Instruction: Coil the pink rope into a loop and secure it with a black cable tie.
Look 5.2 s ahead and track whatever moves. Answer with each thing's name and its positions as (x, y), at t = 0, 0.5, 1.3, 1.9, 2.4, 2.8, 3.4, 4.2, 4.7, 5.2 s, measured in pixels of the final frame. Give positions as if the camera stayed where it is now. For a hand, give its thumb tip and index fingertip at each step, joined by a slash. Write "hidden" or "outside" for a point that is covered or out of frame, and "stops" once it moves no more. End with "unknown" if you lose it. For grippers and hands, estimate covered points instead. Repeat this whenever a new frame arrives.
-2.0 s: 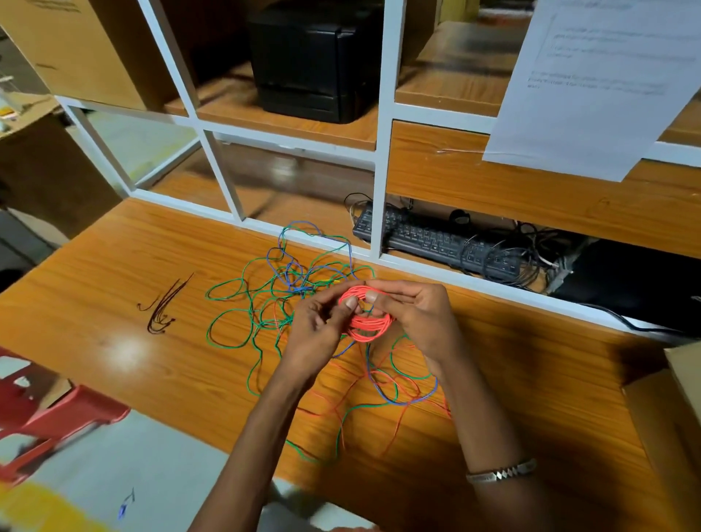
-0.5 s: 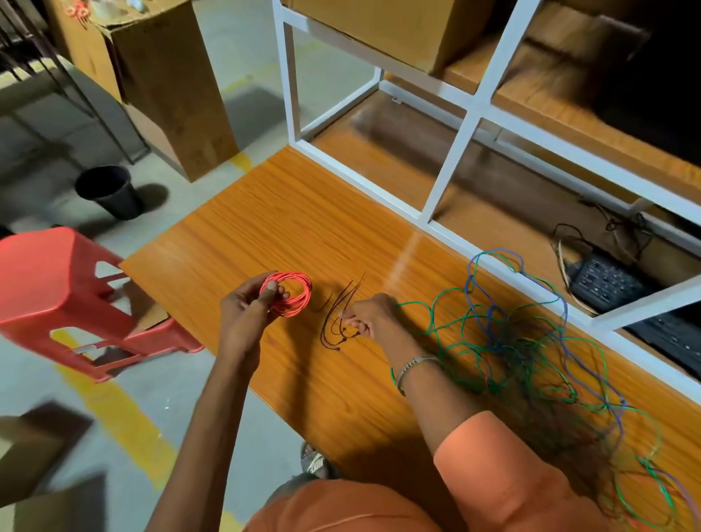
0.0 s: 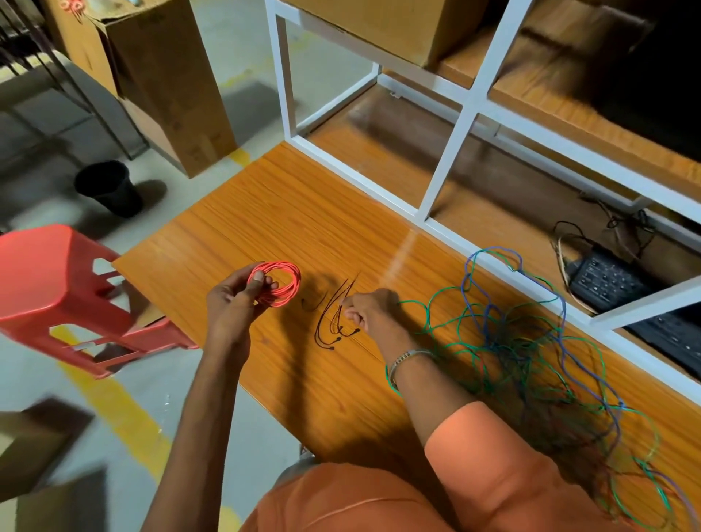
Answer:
coiled pink rope: (276, 283) (288, 289) (420, 252) (447, 260) (456, 265) (447, 262) (453, 271) (463, 273) (470, 271) (474, 277)
black cable tie: (342, 307) (357, 305) (491, 309) (483, 274) (494, 274) (490, 264) (506, 234) (521, 238) (531, 244) (531, 258)
left hand: (262, 273)/(267, 268) (274, 277)/(279, 270) (409, 240)/(409, 227) (434, 253)/(440, 235) (448, 261)/(453, 235) (439, 256)/(444, 232) (447, 261)/(453, 241) (456, 265)/(469, 245) (463, 265)/(483, 242) (467, 266)/(482, 241)
right hand: (346, 306)/(345, 309) (356, 299)/(357, 305) (461, 301)/(452, 307) (457, 266)/(447, 266) (464, 272)/(455, 273) (464, 278)/(459, 269) (497, 247)/(485, 256) (496, 266)/(487, 280) (500, 262)/(493, 282) (489, 238)/(499, 268)

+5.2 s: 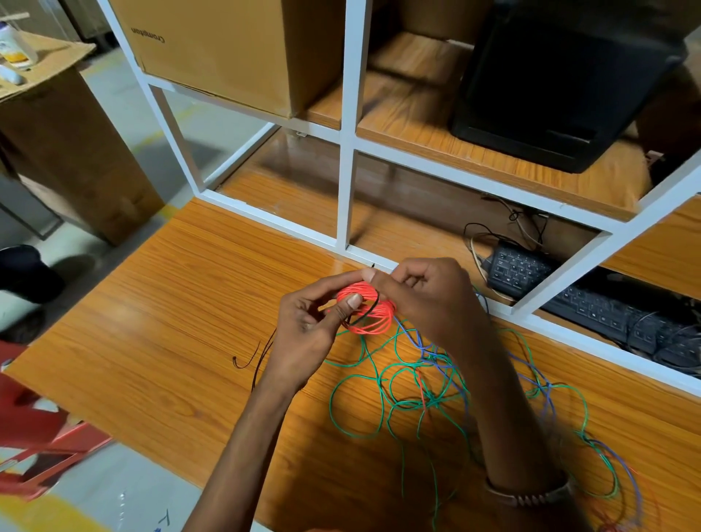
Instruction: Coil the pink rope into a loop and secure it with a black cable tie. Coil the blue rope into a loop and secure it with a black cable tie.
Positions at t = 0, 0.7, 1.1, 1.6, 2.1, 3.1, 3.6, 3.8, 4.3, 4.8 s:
coiled pink rope: (366, 308) (371, 312) (369, 315) (383, 328) (381, 325) (430, 346) (556, 423) (579, 429) (616, 396) (595, 380)
black cable tie: (373, 296) (374, 286) (380, 274) (393, 273) (386, 266) (440, 273) (555, 339) (563, 353) (618, 360) (598, 344)
left hand: (359, 299)/(364, 273) (361, 300)/(365, 274) (359, 302)/(363, 273) (376, 312)/(383, 279) (370, 307)/(378, 287) (432, 333)/(432, 319) (574, 414)/(574, 408) (604, 427)/(601, 414) (608, 447)/(603, 431) (576, 489)/(567, 472)
right hand: (367, 270)/(387, 294) (375, 255)/(375, 255) (395, 240)/(395, 213) (395, 260)/(395, 254) (393, 274)/(390, 265) (442, 277)/(445, 278) (576, 353)/(581, 354) (626, 397)/(613, 401) (638, 405)/(641, 406) (619, 382)/(632, 391)

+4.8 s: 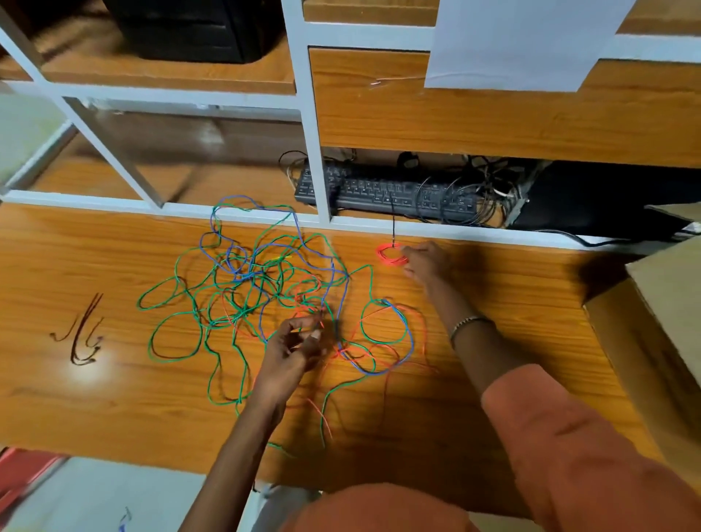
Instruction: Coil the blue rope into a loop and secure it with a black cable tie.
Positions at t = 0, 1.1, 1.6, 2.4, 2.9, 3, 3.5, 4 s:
loose pink rope: (345, 353) (332, 276) (288, 238) (371, 279) (379, 272) (380, 294) (356, 332) (298, 283)
blue rope: (257, 267) (257, 267) (257, 267) (257, 267) (304, 275) (307, 271) (288, 260) (301, 266)
left hand: (320, 333)/(319, 324) (334, 275)/(329, 297) (277, 259)/(266, 262) (370, 318)/(354, 352) (365, 310)/(372, 323) (351, 297)/(358, 317) (317, 260)/(335, 264) (336, 265)/(329, 264)
right hand: (400, 247)/(411, 251) (400, 170)/(378, 172) (441, 178)/(424, 182) (429, 192)/(415, 197) (430, 206)/(415, 213) (419, 225)/(406, 230) (383, 253)/(398, 253) (337, 277)/(332, 294)

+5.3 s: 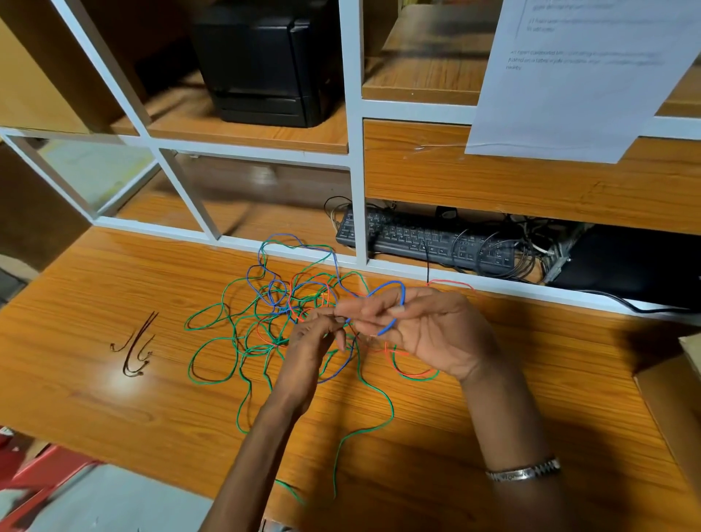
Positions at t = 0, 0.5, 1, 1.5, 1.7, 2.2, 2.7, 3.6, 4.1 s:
blue rope: (345, 309) (368, 325) (375, 350) (352, 326) (349, 326) (352, 308) (403, 294) (372, 310) (435, 286)
left hand: (339, 321)/(347, 347) (379, 337)/(382, 367) (397, 381)/(409, 384) (358, 310)/(368, 307) (341, 290)/(355, 298) (344, 290)/(357, 305) (359, 310)/(346, 327) (336, 287)/(337, 299) (404, 317)/(402, 334)
right hand: (389, 315)/(359, 311) (410, 269)/(417, 241) (452, 274)/(427, 280) (369, 336)/(355, 352) (361, 324)/(344, 359) (374, 266)/(372, 301) (501, 231)/(461, 227) (378, 274)/(395, 332) (477, 236)/(444, 227)

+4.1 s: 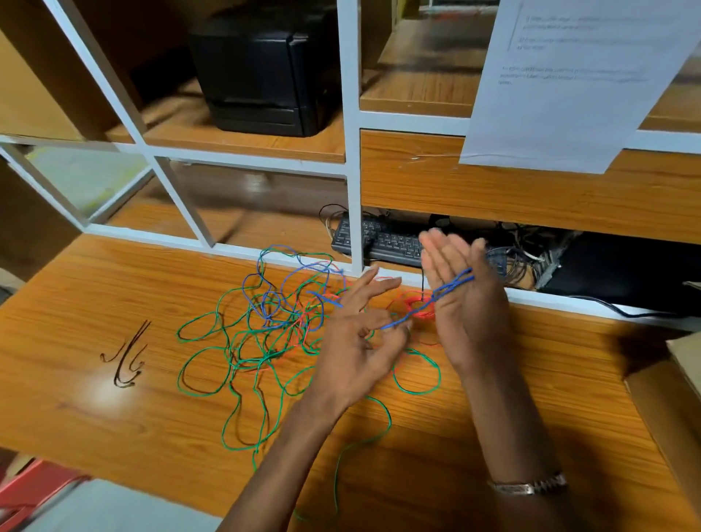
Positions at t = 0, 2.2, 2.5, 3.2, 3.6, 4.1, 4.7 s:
blue rope: (438, 292) (445, 281) (459, 292) (397, 331) (478, 275) (430, 313) (479, 285)
left hand: (403, 323)/(402, 340) (344, 297)/(344, 321) (379, 333)/(377, 339) (370, 318)/(367, 318) (350, 317)/(349, 322) (328, 300)/(325, 303) (380, 335)/(381, 345)
right hand: (473, 243)/(441, 234) (477, 240)/(445, 243) (475, 258)/(455, 250) (395, 291)/(406, 344) (502, 246)/(474, 225) (432, 272)/(407, 276) (489, 260)/(485, 247)

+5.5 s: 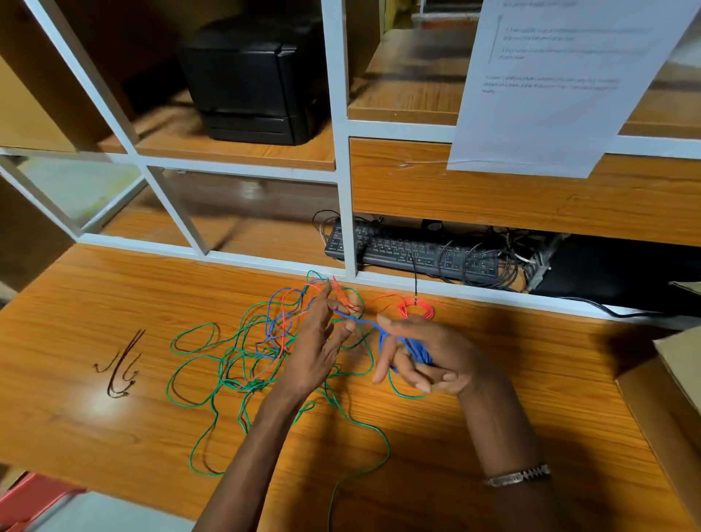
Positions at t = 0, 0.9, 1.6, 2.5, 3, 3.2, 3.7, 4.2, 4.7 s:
loose pink rope: (340, 298) (329, 281) (350, 318) (350, 318) (344, 336) (352, 332) (357, 360) (348, 285) (363, 293)
blue rope: (405, 347) (406, 321) (445, 286) (406, 338) (450, 320) (423, 328) (408, 333) (475, 270) (391, 334)
left hand: (354, 315)/(353, 304) (344, 303)/(339, 308) (345, 323)/(342, 328) (327, 314)/(326, 310) (307, 319)/(312, 330) (327, 312)/(328, 303) (354, 299)/(364, 317) (346, 306)/(352, 316) (345, 313)/(352, 316)
right hand: (379, 319)/(371, 374) (370, 301)/(370, 322) (465, 242)/(423, 259) (385, 309)/(375, 352) (444, 284)/(428, 316) (404, 298)/(390, 332) (401, 289)/(386, 353) (507, 235)/(456, 217) (347, 363)/(374, 379)

